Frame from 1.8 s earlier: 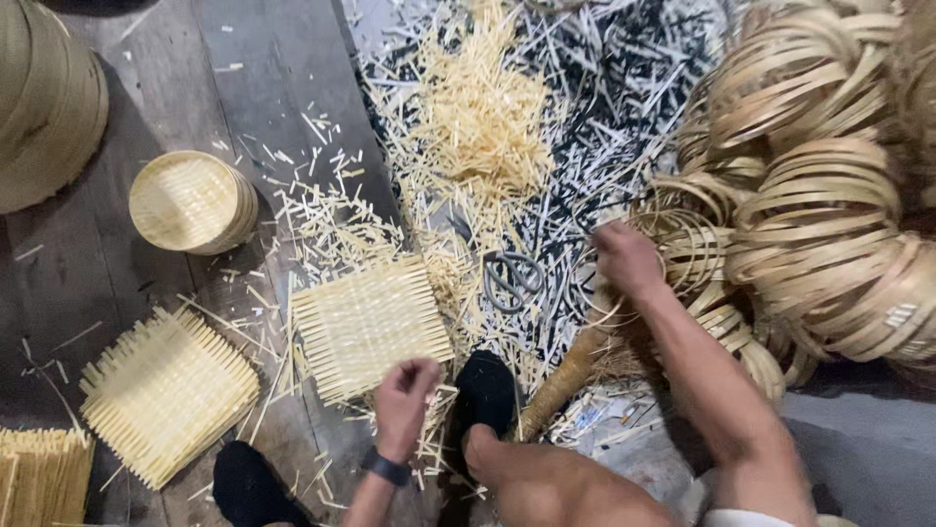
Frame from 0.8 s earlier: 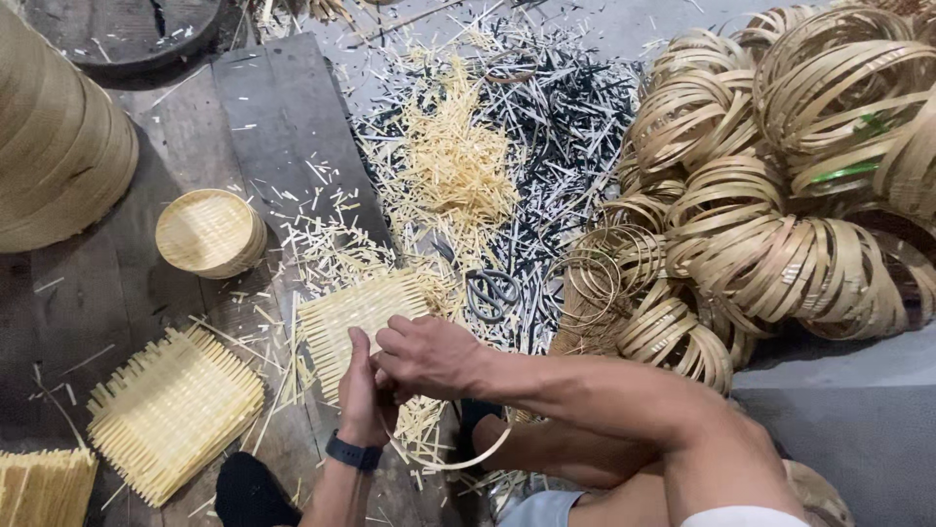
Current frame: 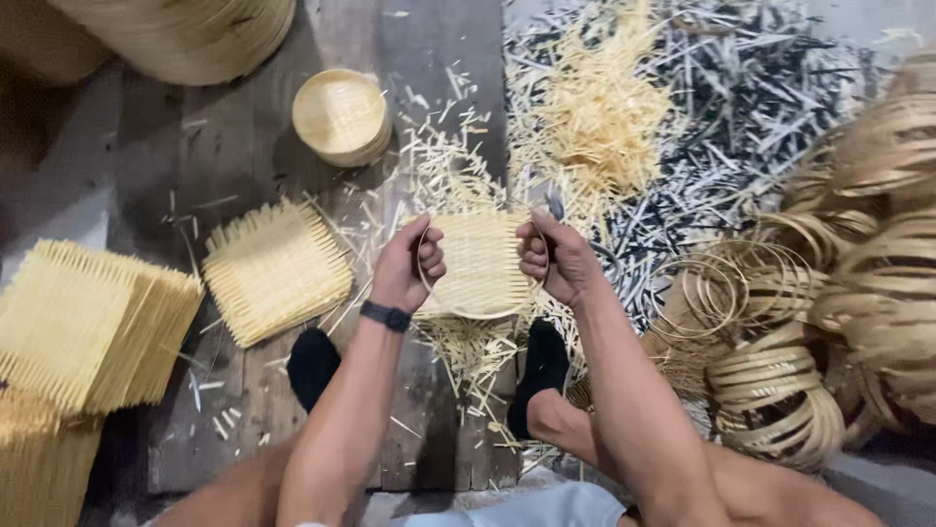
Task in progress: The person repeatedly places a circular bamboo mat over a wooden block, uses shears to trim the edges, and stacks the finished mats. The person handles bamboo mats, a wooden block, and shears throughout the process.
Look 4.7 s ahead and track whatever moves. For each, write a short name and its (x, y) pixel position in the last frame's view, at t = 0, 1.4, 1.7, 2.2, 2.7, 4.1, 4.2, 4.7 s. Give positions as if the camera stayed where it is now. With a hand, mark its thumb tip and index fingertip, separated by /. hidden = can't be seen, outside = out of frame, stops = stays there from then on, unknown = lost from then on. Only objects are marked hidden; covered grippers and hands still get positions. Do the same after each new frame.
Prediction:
woven bamboo mat: (480, 263) (480, 263) (480, 263) (480, 263) (458, 250) (457, 261) stops
thin bamboo hoop: (483, 266) (449, 265) (451, 263) (454, 263) (459, 262) (458, 270) (458, 273) (455, 266)
left hand: (419, 217)/(430, 239) (405, 268)/(399, 260) (406, 271)/(397, 265) (410, 271)/(401, 265) (443, 232)/(441, 220) (445, 222)/(448, 226) (446, 228)/(446, 230) (419, 239)/(404, 235)
right hand: (541, 214)/(525, 239) (488, 247)/(494, 243) (488, 245)/(494, 242) (491, 252)/(497, 252) (456, 301)/(460, 315) (463, 221)/(465, 222) (465, 227)/(469, 232) (424, 214)/(436, 231)

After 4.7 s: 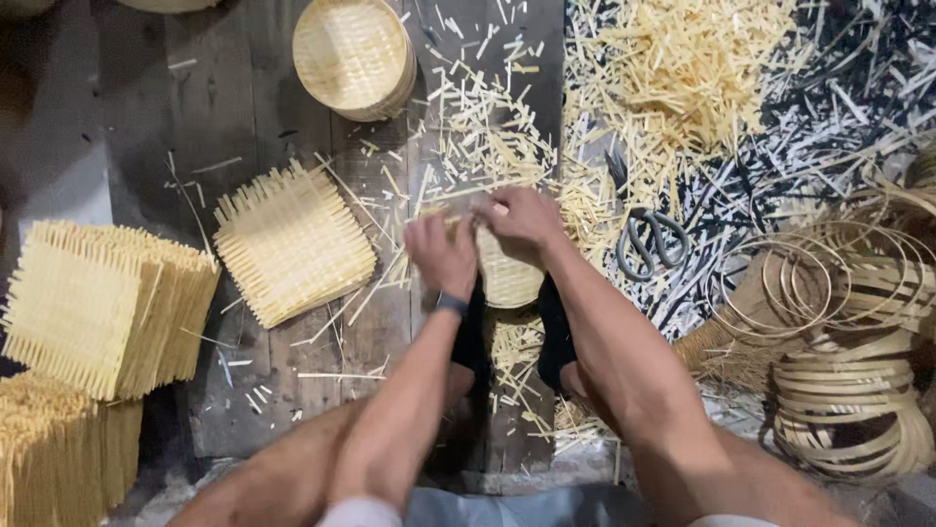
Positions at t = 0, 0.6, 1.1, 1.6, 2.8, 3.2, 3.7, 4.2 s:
woven bamboo mat: (509, 261) (508, 260) (510, 281) (505, 258) (525, 260) (527, 263) (526, 263) (520, 266)
round wooden block: hidden hidden (507, 274) (504, 255) (522, 256) (528, 261) (525, 260) (521, 266)
large metal shears: (636, 217) (636, 217) (636, 217) (636, 217) (598, 263) (602, 252) (587, 243) (592, 248)
left hand: (466, 223)/(449, 219) (499, 229)/(472, 190) (482, 323)/(510, 313) (406, 283)/(398, 268) (528, 291)/(528, 236) (514, 289)/(542, 246) (536, 292)/(516, 226) (510, 301)/(528, 234)
right hand: (472, 198)/(487, 213) (581, 182)/(588, 170) (591, 311)/(603, 274) (488, 286)/(485, 239) (593, 286)/(628, 266) (606, 271)/(635, 255) (610, 263)/(632, 250) (604, 260)/(630, 255)

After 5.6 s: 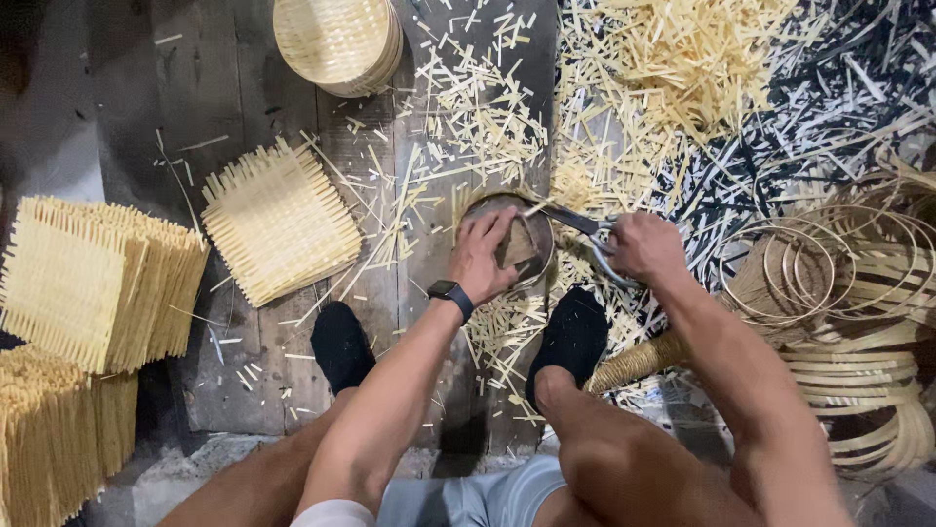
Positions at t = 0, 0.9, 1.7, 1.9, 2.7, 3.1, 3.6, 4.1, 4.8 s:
woven bamboo mat: (506, 240) hidden hidden hidden hidden hidden hidden (516, 242) (508, 270)
thin bamboo hoop: (506, 240) (502, 236) (501, 241) (502, 247) (521, 261) (515, 257) (516, 252) (514, 248) (507, 265)
round wooden block: (506, 239) (502, 234) (500, 241) (501, 247) (519, 268) (514, 261) (515, 249) (522, 257) (510, 293)
large metal shears: (588, 228) (589, 224) (580, 228) (574, 226) (647, 210) stops
left hand: (512, 274)/(512, 210) (519, 266)/(489, 197) (517, 287)/(529, 219) (512, 291)/(539, 229) (522, 216)/(517, 209) (474, 245)/(467, 247) (475, 261)/(482, 263) (479, 279)/(478, 282) (499, 271)/(497, 241)
right hand: (607, 238)/(623, 240) (593, 242)/(620, 231) (587, 245)/(623, 235) (594, 247)/(616, 242) (556, 242)/(558, 245) (558, 268)/(555, 269) (557, 268)/(554, 275) (565, 255)/(571, 228) (531, 270)/(528, 244)

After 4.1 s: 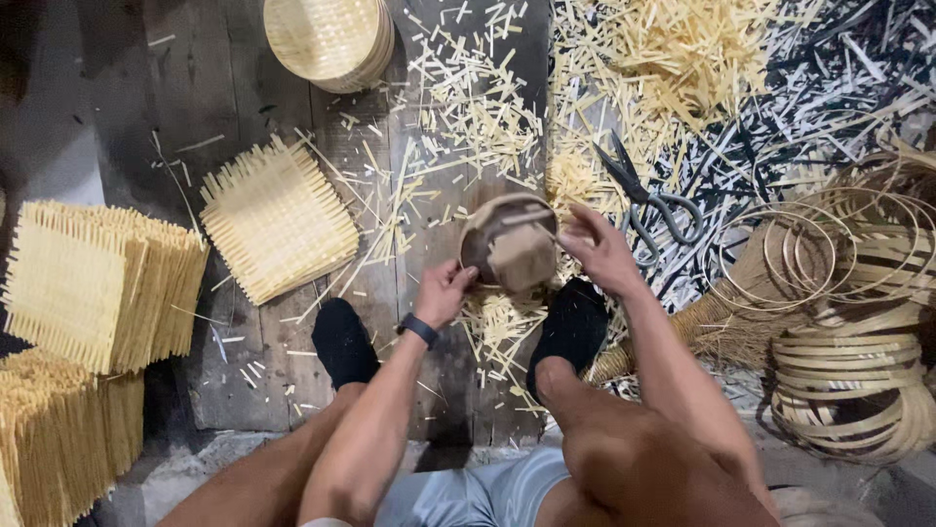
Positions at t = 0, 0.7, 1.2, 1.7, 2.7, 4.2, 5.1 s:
woven bamboo mat: (506, 234) (492, 262) (496, 234) (465, 234) (279, 4) (302, 38) (302, 38)
thin bamboo hoop: (507, 240) (499, 257) (505, 232) (468, 235) (310, 16) hidden hidden
round wooden block: (516, 249) (503, 285) (525, 261) (636, 227) (626, 241) (494, 213) hidden
woven bamboo mat: (278, 220) (278, 220) (278, 220) (278, 220) (278, 220) (205, 195) (476, 227)
left hand: (474, 272)/(473, 275) (490, 264)/(487, 234) (486, 238)/(483, 221) (468, 224)/(448, 209) (334, 90)/(342, 69) (251, 214)/(243, 199) (430, 235)/(427, 226)
right hand: (559, 246)/(564, 218) (523, 261)/(519, 236) (512, 263)/(532, 247) (618, 233)/(670, 202) (612, 246)/(664, 215) (574, 237)/(564, 244) (541, 227)/(555, 217)

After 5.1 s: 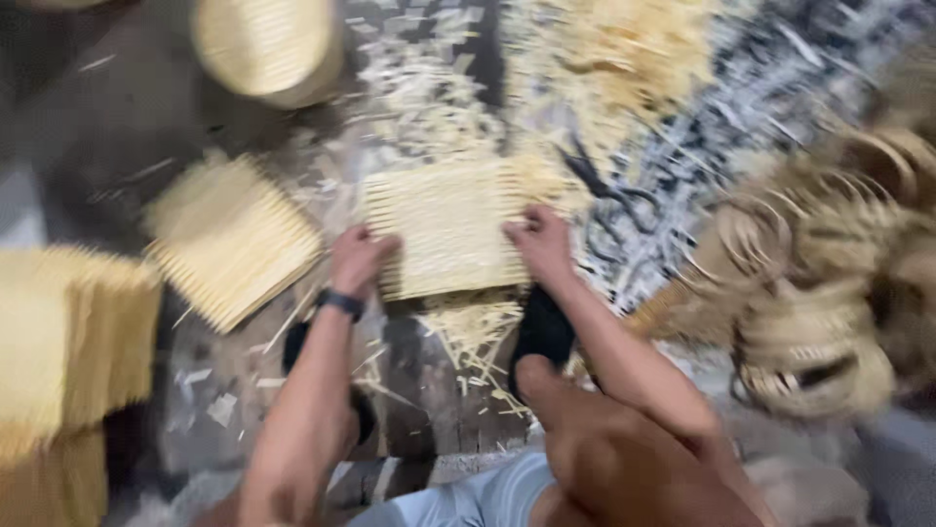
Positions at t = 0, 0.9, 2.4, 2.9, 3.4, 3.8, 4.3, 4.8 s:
woven bamboo mat: (445, 230) (433, 254) stops
thin bamboo hoop: hidden (734, 226) (557, 373) (495, 232) (470, 232) (480, 271) (449, 218) (449, 219)
left hand: (396, 243)/(391, 234) (461, 293)/(473, 286) (472, 213)/(518, 274) (415, 212)/(451, 212) (376, 212)/(398, 224) (419, 209)/(427, 233) (382, 205)/(382, 209) (399, 222)/(391, 215)
right hand: (506, 228)/(518, 217) (723, 225)/(712, 195) (506, 298)/(492, 283) (546, 184)/(533, 183) (561, 195)/(525, 215) (543, 199)/(532, 237) (508, 212)/(514, 200) (504, 205)/(509, 195)

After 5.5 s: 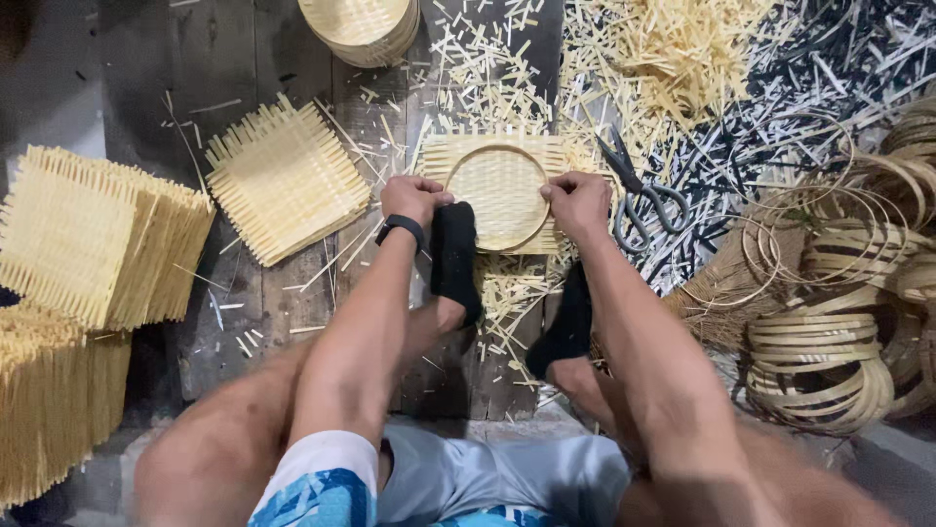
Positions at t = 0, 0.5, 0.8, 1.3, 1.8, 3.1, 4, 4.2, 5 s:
round wooden block: hidden hidden hidden hidden hidden (496, 204) (509, 185) (506, 184) (507, 204)
large metal shears: (633, 184) (633, 184) (633, 184) (633, 184) (633, 184) (633, 184) (622, 200) (619, 218) (572, 191)
woven bamboo mat: (494, 190) (502, 152) (513, 140) (514, 137) (513, 127) (527, 190) (536, 143) (537, 140) (546, 165)
left hand: (447, 196)/(436, 188) (485, 151)/(482, 140) (496, 136)/(497, 134) (499, 139)/(499, 140) (460, 145)/(451, 141) (417, 227)/(418, 220) (509, 227)/(493, 155) (520, 221)/(499, 156) (500, 239)/(530, 180)
right hand: (547, 188)/(552, 183) (483, 246)/(497, 179) (476, 246)/(479, 194) (519, 137)/(513, 138) (478, 124)/(481, 139) (467, 236)/(468, 170) (627, 246)/(644, 231) (609, 249)/(626, 246) (593, 198)/(610, 197)

